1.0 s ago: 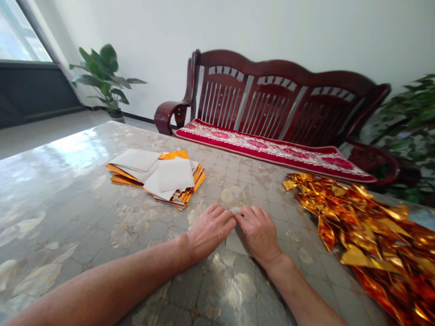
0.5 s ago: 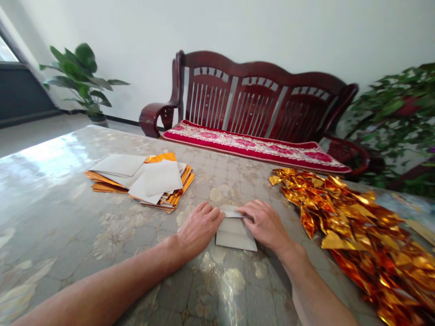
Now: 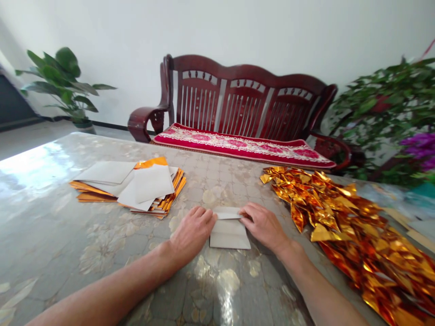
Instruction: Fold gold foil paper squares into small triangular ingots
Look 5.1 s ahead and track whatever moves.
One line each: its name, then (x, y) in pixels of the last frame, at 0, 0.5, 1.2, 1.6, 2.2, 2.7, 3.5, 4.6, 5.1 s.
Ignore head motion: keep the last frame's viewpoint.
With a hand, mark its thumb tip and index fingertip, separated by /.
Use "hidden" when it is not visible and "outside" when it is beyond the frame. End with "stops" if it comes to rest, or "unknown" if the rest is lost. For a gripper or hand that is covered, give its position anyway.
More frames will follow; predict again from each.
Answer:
left hand: (211, 227)/(215, 221) (209, 226)/(215, 220) (211, 224)/(213, 221) (211, 225)/(212, 225) (211, 226)/(224, 219) (214, 229)/(221, 226) (213, 232)/(222, 225) (206, 232)/(217, 226) (209, 233)/(217, 227)
right hand: (244, 217)/(241, 218) (246, 218)/(245, 223) (246, 219)/(245, 224) (246, 225)/(245, 229) (247, 225)/(245, 230) (247, 225)/(244, 228) (245, 221)/(240, 217) (243, 219)/(237, 219) (245, 221)/(237, 220)

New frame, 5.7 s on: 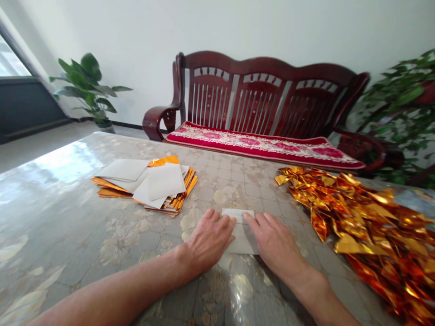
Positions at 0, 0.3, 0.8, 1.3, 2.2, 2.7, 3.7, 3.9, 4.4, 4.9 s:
gold foil paper square with white back: (241, 232) (238, 232) (239, 232) (241, 230) (237, 226) (242, 228) (238, 231) (235, 230) stops
left hand: (234, 235)/(232, 226) (230, 233)/(232, 226) (226, 236)/(226, 224) (226, 225)/(224, 227) (220, 214)/(222, 217) (222, 216)/(228, 218) (215, 212)/(224, 219) (215, 214)/(223, 217) (213, 215)/(219, 214) (223, 219)/(232, 224)
right hand: (257, 226)/(245, 218) (253, 229)/(237, 216) (266, 231)/(252, 218) (256, 216)/(258, 214) (256, 221)/(258, 225) (269, 227)/(265, 232) (264, 229)/(260, 230) (262, 231)/(256, 231) (253, 233)/(251, 227) (255, 228)/(251, 231)

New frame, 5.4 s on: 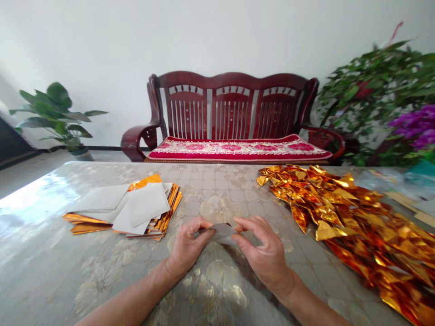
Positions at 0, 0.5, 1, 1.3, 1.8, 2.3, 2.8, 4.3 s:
gold foil paper square with white back: (223, 233) (227, 243) (228, 240) (224, 239) (221, 241) (223, 237) (218, 237) (219, 233)
left hand: (212, 229)/(213, 234) (216, 233)/(218, 237) (213, 227)/(209, 210) (209, 225)/(203, 203) (209, 228)/(206, 205) (203, 222)/(204, 207) (201, 224)/(202, 209) (206, 223)/(211, 224)
right hand: (236, 231)/(234, 219) (235, 232)/(231, 222) (241, 222)/(244, 223) (239, 225)/(242, 225) (239, 225)/(240, 229) (239, 222)/(241, 218) (228, 240)/(226, 245) (239, 241)/(228, 239)

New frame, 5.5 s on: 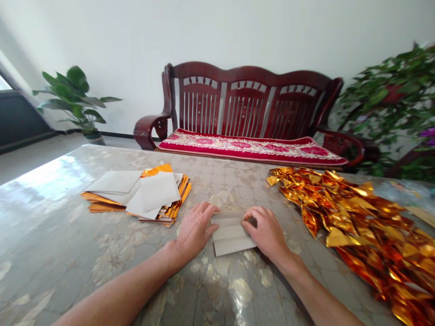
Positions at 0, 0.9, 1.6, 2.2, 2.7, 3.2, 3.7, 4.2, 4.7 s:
gold foil paper square with white back: (232, 235) (227, 221) (227, 219) (232, 243) (232, 244) (232, 230) (234, 229) (233, 219) (234, 217)
left hand: (215, 222)/(219, 212) (212, 217)/(222, 218) (219, 226)/(222, 228) (214, 221)/(225, 226) (220, 224)/(222, 229) (218, 224)/(217, 224) (223, 227)/(227, 226) (215, 221)/(221, 223) (221, 229)/(228, 228)
right hand: (246, 221)/(245, 221) (248, 227)/(238, 224) (242, 227)/(237, 227) (251, 225)/(246, 230) (248, 231)/(245, 232) (248, 230)/(245, 230) (249, 230)/(246, 231) (257, 226)/(258, 223) (245, 226)/(239, 218)

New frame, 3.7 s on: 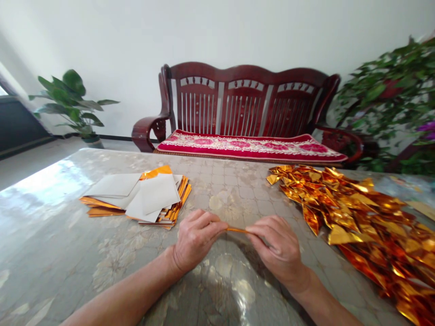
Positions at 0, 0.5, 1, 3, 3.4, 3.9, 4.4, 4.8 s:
gold foil paper square with white back: (235, 230) (234, 219) (235, 218) (234, 215) (236, 220) (233, 215) (236, 214) (232, 211)
left hand: (224, 228)/(228, 227) (216, 222)/(222, 224) (222, 230)/(229, 229) unknown
right hand: (251, 231)/(248, 231) (258, 226)/(260, 223) (246, 227)/(240, 218) (255, 219)/(255, 210) (254, 222)/(253, 217) (256, 228)/(253, 214) (251, 229)/(244, 224) (245, 233)/(236, 229)

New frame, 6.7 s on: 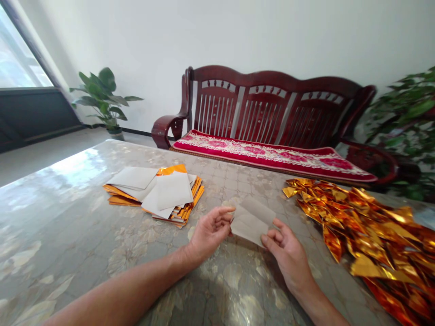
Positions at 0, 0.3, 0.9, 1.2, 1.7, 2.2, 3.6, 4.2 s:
left hand: (236, 227)/(234, 212) (232, 230)/(238, 217) (232, 219)/(229, 222) (233, 217)/(227, 221) (235, 218)/(228, 221) (235, 220)/(230, 223) (234, 224)/(229, 227) (231, 224)/(229, 225)
right hand: (263, 233)/(269, 222) (262, 232)/(267, 222) (267, 231)/(267, 219) (269, 230)/(266, 217) (261, 232)/(260, 231) (265, 230)/(262, 233) (267, 230)/(268, 238) (268, 231)/(266, 233)

